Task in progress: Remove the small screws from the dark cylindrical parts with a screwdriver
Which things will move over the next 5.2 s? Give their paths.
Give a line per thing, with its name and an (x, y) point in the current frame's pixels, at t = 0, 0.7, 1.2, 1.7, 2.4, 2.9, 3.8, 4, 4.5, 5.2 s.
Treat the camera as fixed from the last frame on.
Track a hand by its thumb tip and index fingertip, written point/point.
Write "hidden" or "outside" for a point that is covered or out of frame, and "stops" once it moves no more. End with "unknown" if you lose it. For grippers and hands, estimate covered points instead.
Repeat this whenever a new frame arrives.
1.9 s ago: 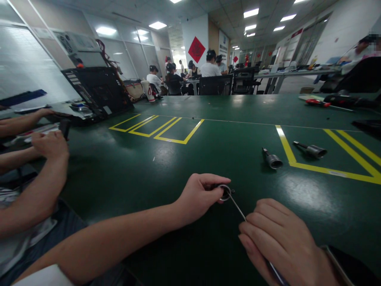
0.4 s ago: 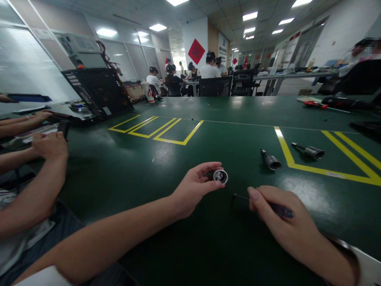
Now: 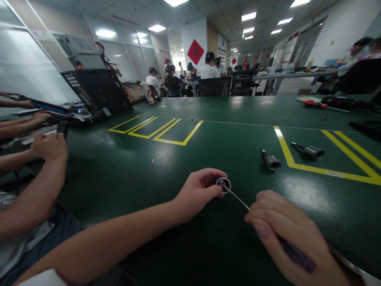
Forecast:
dark cylindrical part with metal rim: (222, 185) (222, 192) (217, 181) (214, 154) (212, 150) (213, 152) stops
purple-handled screwdriver: (269, 228) (265, 236) (264, 232) (258, 185) (235, 159) (235, 161) (236, 159) (236, 160) (238, 163) (239, 167)
left hand: (226, 190)/(229, 178) (225, 190)/(232, 184) (223, 187)/(226, 175) (216, 161)/(218, 152) (218, 157)/(215, 153) (218, 156)/(215, 154) (221, 159)/(216, 156) (221, 159)/(216, 155) (219, 160)/(216, 157) (217, 160)/(215, 157)
right hand: (256, 220)/(248, 232) (250, 225)/(243, 240) (250, 225)/(243, 234) (246, 180)/(247, 187) (231, 157)/(228, 161) (230, 157)/(226, 160) (236, 154)/(232, 156) (237, 154)/(233, 156) (238, 157)/(235, 159) (239, 161)/(238, 166)

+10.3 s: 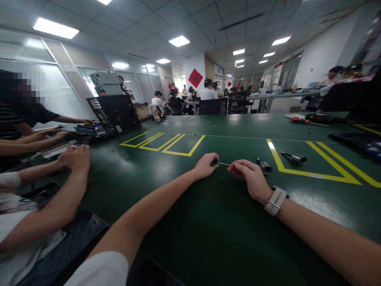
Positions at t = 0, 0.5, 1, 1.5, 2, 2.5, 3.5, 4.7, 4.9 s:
dark cylindrical part with metal rim: (215, 161) (217, 164) (217, 164) (216, 164) (215, 163) (215, 163) (195, 151) (198, 151) (200, 152)
purple-handled screwdriver: (234, 167) (229, 171) (233, 169) (234, 168) (233, 167) (234, 169) (224, 170) (224, 174) (233, 165)
left hand: (218, 166)/(218, 163) (219, 168)/(219, 164) (220, 167)/(220, 165) (221, 168)/(219, 166) (220, 168)/(219, 165) (218, 167)/(219, 165) (200, 150)/(197, 149) (203, 152)/(201, 151) (205, 154)/(203, 152)
right hand: (234, 164)/(231, 168) (225, 171)/(221, 172) (229, 169)/(225, 172) (233, 164)/(229, 167) (232, 164)/(229, 166) (236, 164)/(232, 168) (221, 180)/(217, 171) (227, 177)/(220, 179) (230, 169)/(225, 167)

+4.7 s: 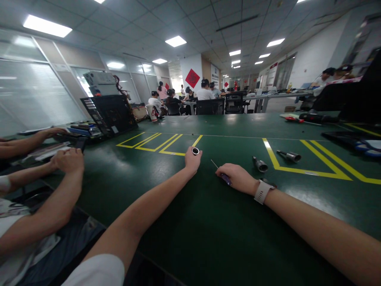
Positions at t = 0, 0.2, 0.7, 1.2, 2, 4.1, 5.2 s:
dark cylindrical part with metal rim: (195, 151) (197, 152) (215, 166) (220, 171) (219, 168) hidden (274, 165)
dark cylindrical part with metal rim: (260, 164) (260, 164) (260, 164) (260, 164) (260, 164) (268, 145) (216, 173)
purple-handled screwdriver: (221, 173) (230, 164) (229, 166) (230, 167) (230, 168) hidden hidden
left hand: (200, 151)/(198, 151) (202, 154)/(200, 152) (219, 172)/(220, 166) (224, 179)/(227, 171) (222, 170)/(223, 166) (272, 150)/(273, 148) (221, 185)/(221, 169)
right hand: (224, 177)/(217, 178) (227, 168)/(223, 167) (227, 171)/(223, 170) (223, 170)/(222, 167) (223, 169)/(223, 168) (217, 172)/(218, 165) (267, 167)/(278, 170)

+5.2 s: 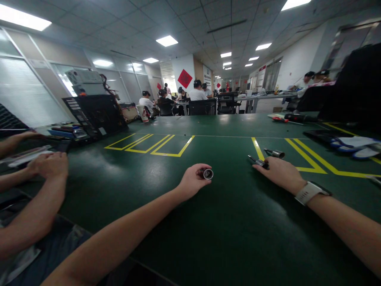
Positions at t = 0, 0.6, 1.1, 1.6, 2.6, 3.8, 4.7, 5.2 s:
dark cylindrical part with metal rim: (206, 173) (206, 175) (207, 177) (207, 177) (207, 178) (209, 191) (211, 195) (209, 191)
purple-handled screwdriver: hidden (275, 155) (275, 151) (279, 167) (275, 170) (237, 202) (236, 207) (234, 196)
left hand: (211, 184)/(211, 169) (210, 184)/(211, 171) (211, 185)/(211, 172) (211, 185)/(211, 172) (211, 186)/(211, 173) (216, 194)/(212, 193) (217, 195)/(214, 197) (218, 194)/(213, 193)
right hand: (254, 165)/(263, 168) (273, 159)/(268, 160) (270, 156)/(264, 148) (274, 172)/(271, 169) (274, 171)/(271, 172) (230, 204)/(224, 206) (229, 209)/(226, 213) (235, 194)/(229, 197)

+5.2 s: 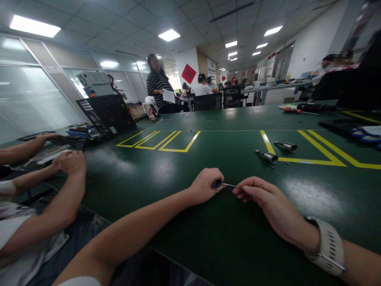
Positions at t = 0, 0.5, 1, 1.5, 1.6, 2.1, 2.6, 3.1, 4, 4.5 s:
dark cylindrical part with metal rim: (217, 184) (217, 183) (217, 182) (216, 182) (216, 182) (214, 179) (216, 184) (216, 182) (215, 180) (213, 174)
purple-handled screwdriver: (243, 188) (242, 186) (242, 196) (242, 189) (241, 189) (240, 195) (242, 188) (242, 189) (244, 187) (245, 186)
left hand: (226, 187)/(221, 186) (225, 187)/(221, 186) (221, 182)/(218, 184) (224, 186)/(219, 185) (224, 186)/(219, 186) (221, 180)/(217, 181) (225, 189)/(220, 188) (222, 184)/(219, 184) (220, 183)/(219, 181) (220, 179)/(215, 172)
right hand: (243, 186)/(237, 189) (243, 182)/(237, 184) (236, 197)/(229, 198) (241, 186)/(235, 188) (241, 185)/(235, 187) (234, 199)/(227, 196) (240, 187)/(235, 187) (236, 189)/(232, 191) (245, 183)/(241, 188) (246, 183)/(242, 186)

